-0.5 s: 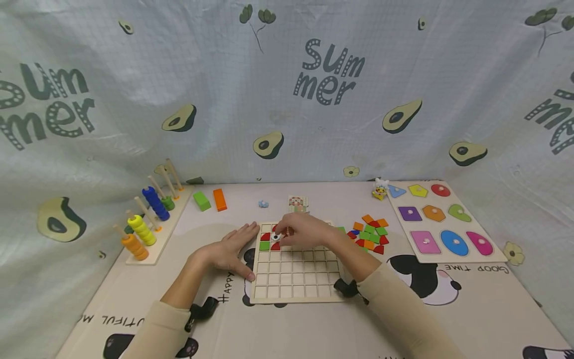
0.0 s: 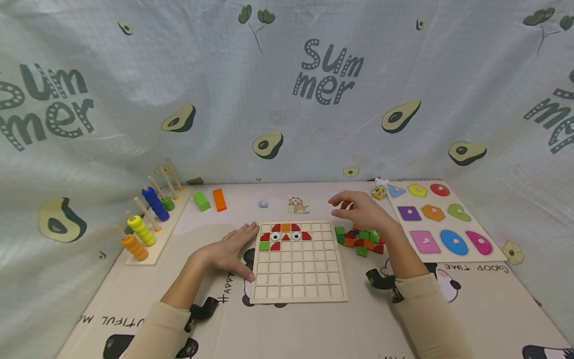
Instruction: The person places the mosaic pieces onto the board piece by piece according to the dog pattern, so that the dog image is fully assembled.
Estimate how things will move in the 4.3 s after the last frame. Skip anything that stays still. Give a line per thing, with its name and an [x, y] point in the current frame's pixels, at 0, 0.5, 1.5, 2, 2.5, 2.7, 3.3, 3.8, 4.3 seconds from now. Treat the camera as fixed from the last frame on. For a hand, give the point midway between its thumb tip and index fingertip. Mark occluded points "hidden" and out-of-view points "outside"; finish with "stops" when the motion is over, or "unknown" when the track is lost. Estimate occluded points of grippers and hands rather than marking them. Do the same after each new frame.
red quarter-circle mosaic piece: hidden hidden [359, 213] [302, 226] [297, 242] stops
right hand: [326, 209] [365, 219] [351, 214] [297, 226] [290, 242] [289, 244] [291, 245] [339, 213] [334, 228]

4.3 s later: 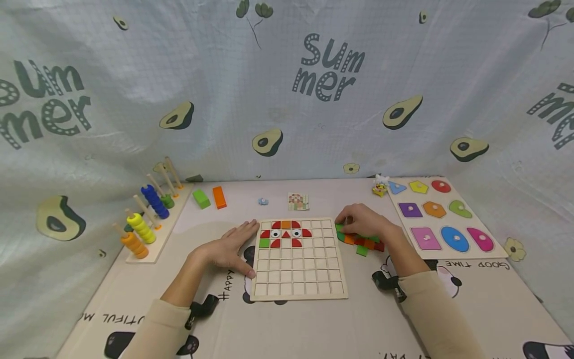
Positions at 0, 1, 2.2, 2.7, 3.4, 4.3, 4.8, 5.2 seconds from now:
green square mosaic piece: [340, 227] [316, 231] [308, 243] stops
red quarter-circle mosaic piece: [351, 233] [351, 233] [351, 233] [351, 233] [351, 233] [300, 225] [268, 245] [265, 252]
right hand: [335, 226] [311, 229] [315, 227] [348, 221] [345, 233] [297, 229] [264, 246] [260, 254]

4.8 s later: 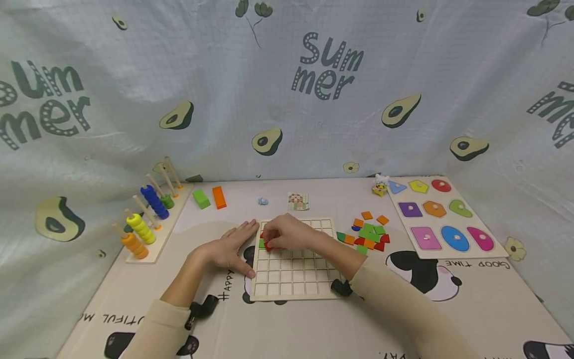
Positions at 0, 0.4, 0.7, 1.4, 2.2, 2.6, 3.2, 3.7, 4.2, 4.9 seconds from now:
red quarter-circle mosaic piece: [360, 240] [360, 240] [360, 240] [360, 240] [360, 240] [360, 240] [359, 240] [359, 238] [308, 229] [274, 251]
right hand: [263, 245] [260, 253] [257, 254] [258, 255] [325, 212] [356, 238] [355, 241] [354, 238] [304, 230] [268, 249]

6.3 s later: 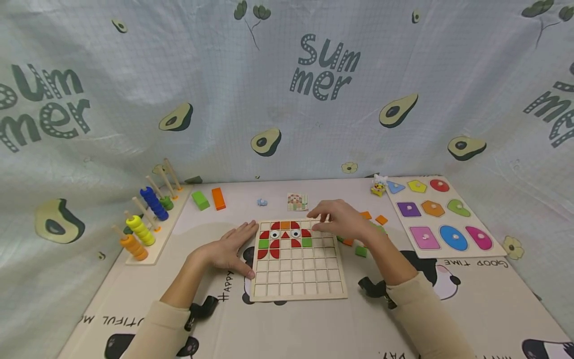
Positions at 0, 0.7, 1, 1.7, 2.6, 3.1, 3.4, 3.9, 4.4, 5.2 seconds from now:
orange square mosaic piece: [348, 241] [348, 236] [350, 234] [321, 224] [285, 253] stops
right hand: [305, 225] [343, 239] [344, 237] [317, 225] [281, 255] [283, 243] [313, 218] [357, 209] [357, 216] [372, 229]

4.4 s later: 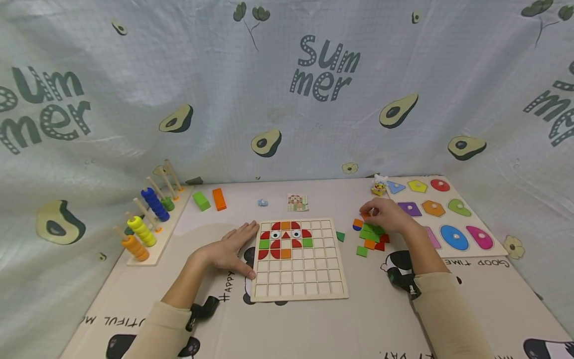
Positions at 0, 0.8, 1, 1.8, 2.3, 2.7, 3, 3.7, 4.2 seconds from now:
red quarter-circle mosaic piece: [385, 238] [385, 238] [384, 237] [357, 215] [308, 236] [300, 251] stops
right hand: [358, 216] [372, 230] [380, 238] [350, 221] [305, 239] [296, 253] stops

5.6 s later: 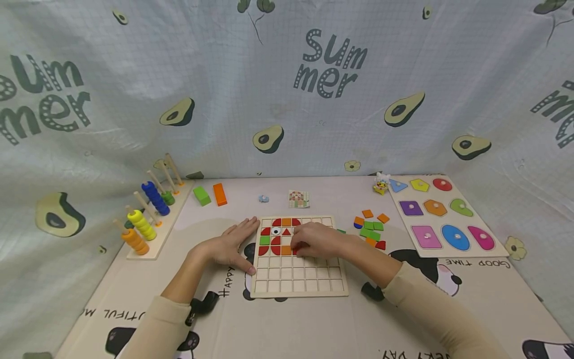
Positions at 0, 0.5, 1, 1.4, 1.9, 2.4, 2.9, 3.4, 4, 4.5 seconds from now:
red quarter-circle mosaic piece: [380, 244] [380, 244] [380, 244] [380, 245] [374, 233] [313, 241] [309, 248] stops
right hand: [290, 254] [292, 251] [347, 220] [376, 247] [369, 241] [307, 243] [301, 249] [302, 254] [337, 211] [369, 224]

